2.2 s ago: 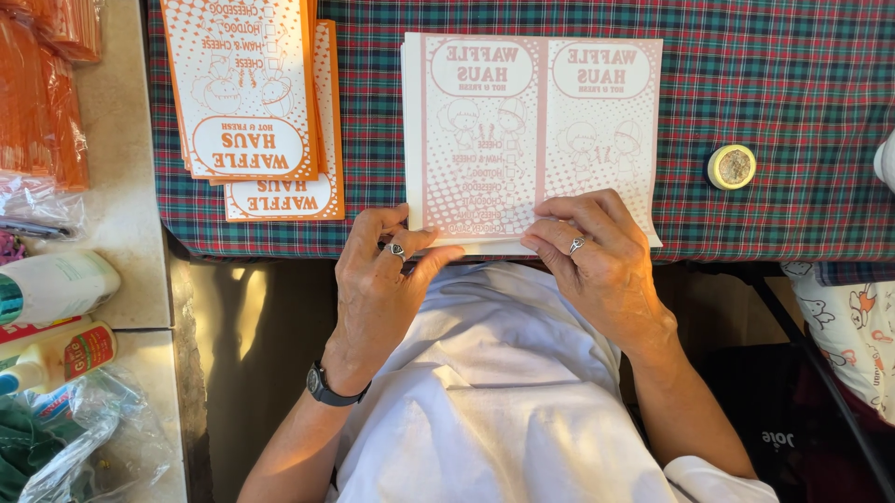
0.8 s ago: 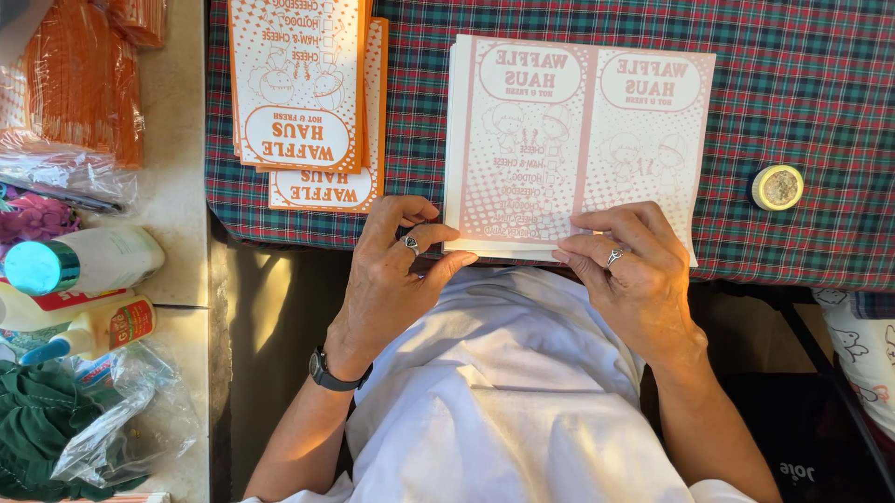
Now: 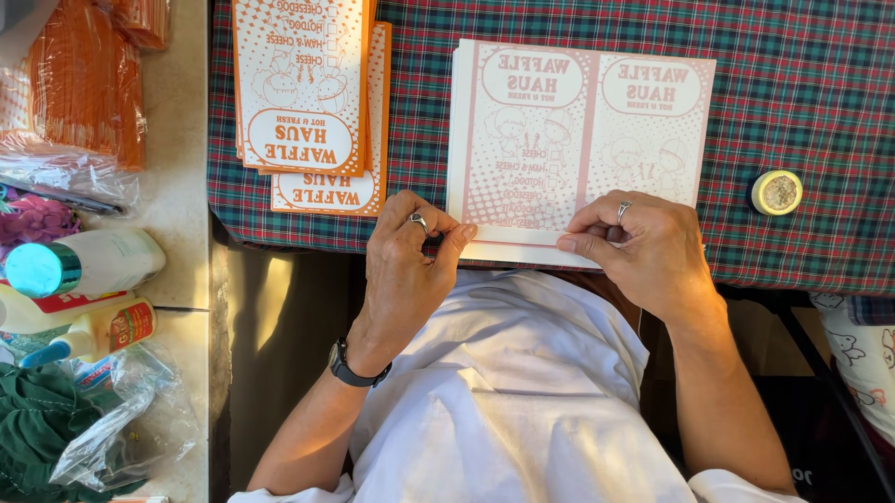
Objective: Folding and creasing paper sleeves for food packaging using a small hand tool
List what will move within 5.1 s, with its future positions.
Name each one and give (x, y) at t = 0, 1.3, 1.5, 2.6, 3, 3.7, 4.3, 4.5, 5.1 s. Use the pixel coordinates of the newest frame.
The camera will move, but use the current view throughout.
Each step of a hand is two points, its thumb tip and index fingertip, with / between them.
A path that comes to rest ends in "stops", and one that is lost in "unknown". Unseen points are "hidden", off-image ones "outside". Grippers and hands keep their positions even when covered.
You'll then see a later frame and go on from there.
left hand: (472, 225)/(453, 238) (492, 261)/(508, 243) (481, 280)/(507, 237) (492, 272)/(524, 239) (501, 277)/(558, 241) (517, 267)/(597, 239) (509, 262)/(595, 241) (508, 263)/(593, 240) (500, 261)/(596, 239)
right hand: (561, 238)/(569, 234) (567, 247)/(577, 238) (567, 244)/(579, 235) (563, 246)/(576, 238) (607, 243)/(620, 242) (632, 244)/(645, 243) (648, 244)/(664, 239) (647, 241)/(663, 240) (698, 233)/(701, 230)

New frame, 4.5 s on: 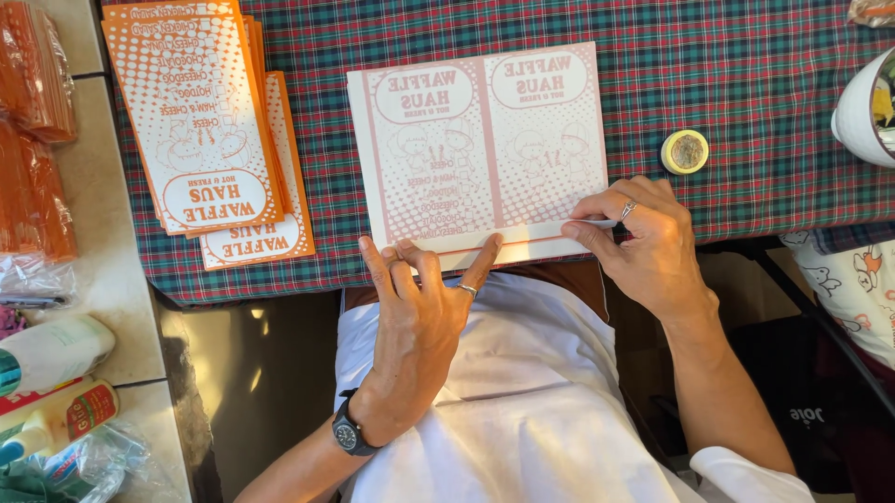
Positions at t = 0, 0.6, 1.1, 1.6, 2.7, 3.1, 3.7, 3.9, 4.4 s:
white paper sleeve sheet with pale Waffle Haus print: (489, 148) (490, 147) (489, 148) (484, 147) (472, 151) (466, 155) (479, 156) stops
small round yellow creasing tool: (684, 151) (684, 151) (611, 203) (592, 230) (461, 245) (438, 246) (464, 255) (420, 256) (401, 248)
left hand: (433, 273)/(504, 235) (425, 273)/(506, 234) (446, 279)/(504, 234) (444, 276)/(496, 234) (415, 286)/(426, 248) (433, 287)/(433, 244) (487, 280)/(472, 252) (435, 272)/(421, 258) (414, 266)/(402, 254)
right hand: (563, 224)/(578, 221) (612, 206)/(612, 204) (587, 215)/(606, 202) (570, 243)/(582, 222) (445, 266)/(445, 244) (421, 262)/(426, 229) (481, 252)/(481, 245) stops

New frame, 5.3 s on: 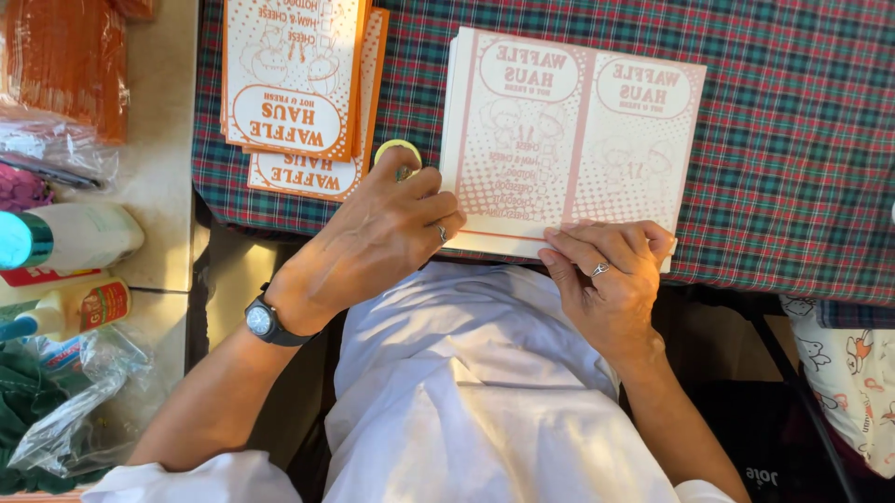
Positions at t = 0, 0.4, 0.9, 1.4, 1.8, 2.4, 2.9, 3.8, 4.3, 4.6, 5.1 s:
white paper sleeve sheet with pale Waffle Haus print: (579, 145) (586, 144) (558, 158) (547, 110) (559, 113) stops
left hand: (453, 213)/(431, 236) (452, 207)/(442, 229) (469, 233)/(493, 236) (551, 240)/(546, 260) (562, 249)/(557, 268) (612, 233)/(593, 229) (615, 228)/(591, 226) (613, 229)/(588, 226) (607, 228)/(588, 228) (601, 235)/(589, 222) (603, 235)/(594, 219)
right hand: (543, 246)/(550, 238) (524, 232)/(544, 222) (562, 247)/(556, 263) (627, 241)/(635, 228) (631, 244)/(632, 247) (628, 240)/(627, 238) (637, 234)/(639, 234) (633, 233)/(640, 243) (629, 233)/(637, 242) (637, 233)/(660, 226) (642, 268)/(628, 261)

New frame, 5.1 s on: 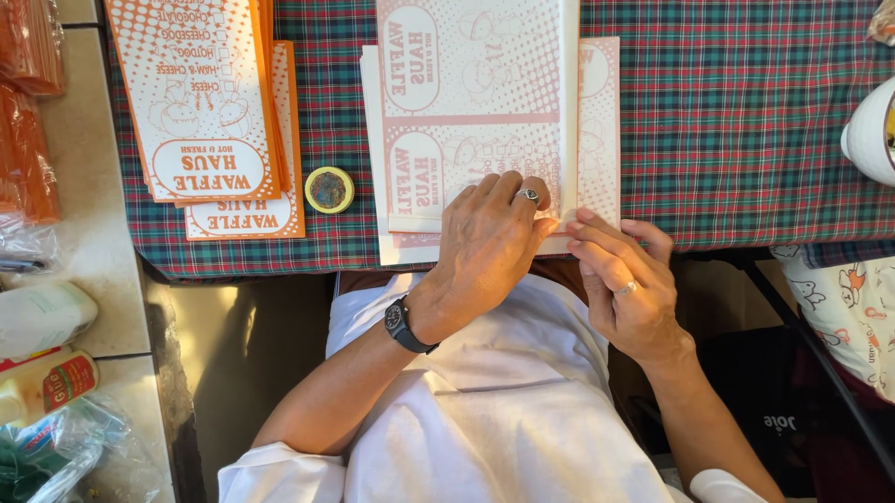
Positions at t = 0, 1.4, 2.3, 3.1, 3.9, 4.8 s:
small round yellow creasing tool: (329, 190) (329, 190) (329, 190) (329, 190) (478, 237) (498, 232)
left hand: (550, 223)/(536, 210) (420, 224)/(396, 233) (405, 220)/(387, 226) (451, 262)/(451, 233) (493, 259)/(495, 231) (519, 252)/(517, 227)
right hand: (584, 254)/(570, 249) (523, 267)/(514, 232) (532, 257)/(515, 233) (528, 257)/(499, 240) (539, 259)/(505, 239) (584, 267)/(581, 213)

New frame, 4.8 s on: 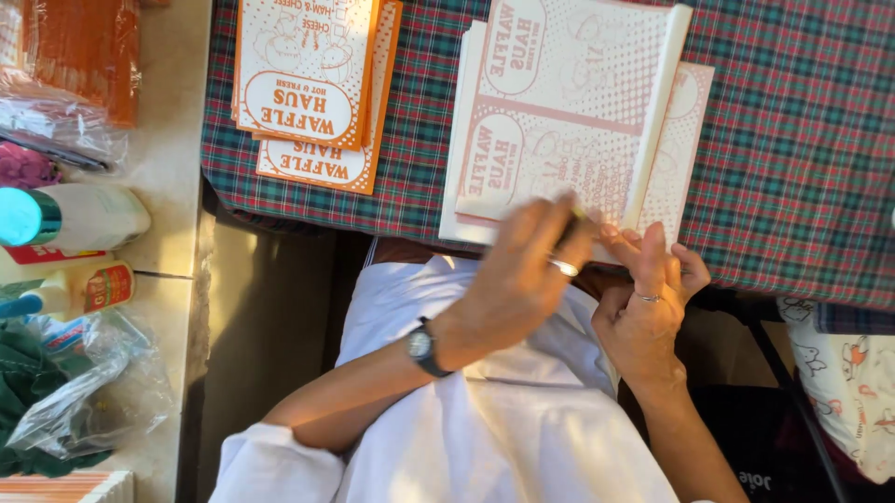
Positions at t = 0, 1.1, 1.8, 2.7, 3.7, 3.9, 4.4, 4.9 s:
small round yellow creasing tool: (569, 226) (586, 239) (537, 216) (579, 228) (707, 238) (688, 215) stops
left hand: (590, 249)/(598, 223) (602, 257)/(613, 228) (558, 227)/(559, 202) (555, 282)/(558, 212) (535, 279)/(554, 214) (533, 279)/(556, 212) (540, 252)/(569, 229) (552, 271)/(571, 265)
right hand: (636, 280)/(658, 224) (644, 288)/(643, 226) (643, 285)/(634, 228) (559, 240)/(581, 225) (686, 229)/(714, 240) (665, 210)/(688, 214) (591, 286)/(592, 276) (570, 291)/(575, 291)

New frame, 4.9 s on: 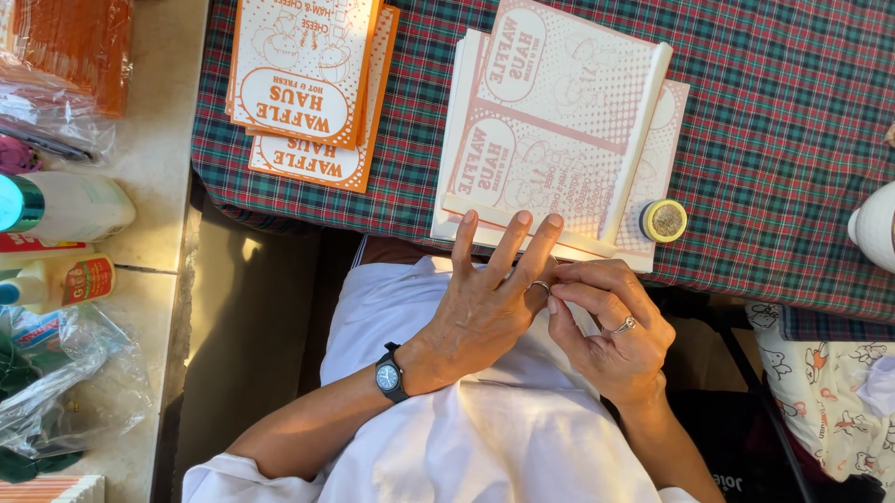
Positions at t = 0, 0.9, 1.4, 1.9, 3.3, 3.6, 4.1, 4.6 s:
left hand: (536, 273)/(554, 267) (365, 308)/(377, 299) (535, 354)/(520, 359) (530, 326)/(514, 338) (613, 384)/(564, 385) (595, 354)/(579, 378) (536, 237)/(536, 235) (593, 250)/(588, 262)
right hand: (554, 291)/(559, 291) (614, 292)/(621, 294) (544, 198)/(532, 212) (552, 203)/(535, 207) (526, 194)/(515, 202) (533, 186)/(528, 194) (646, 230)/(646, 232) (616, 237)/(623, 244)

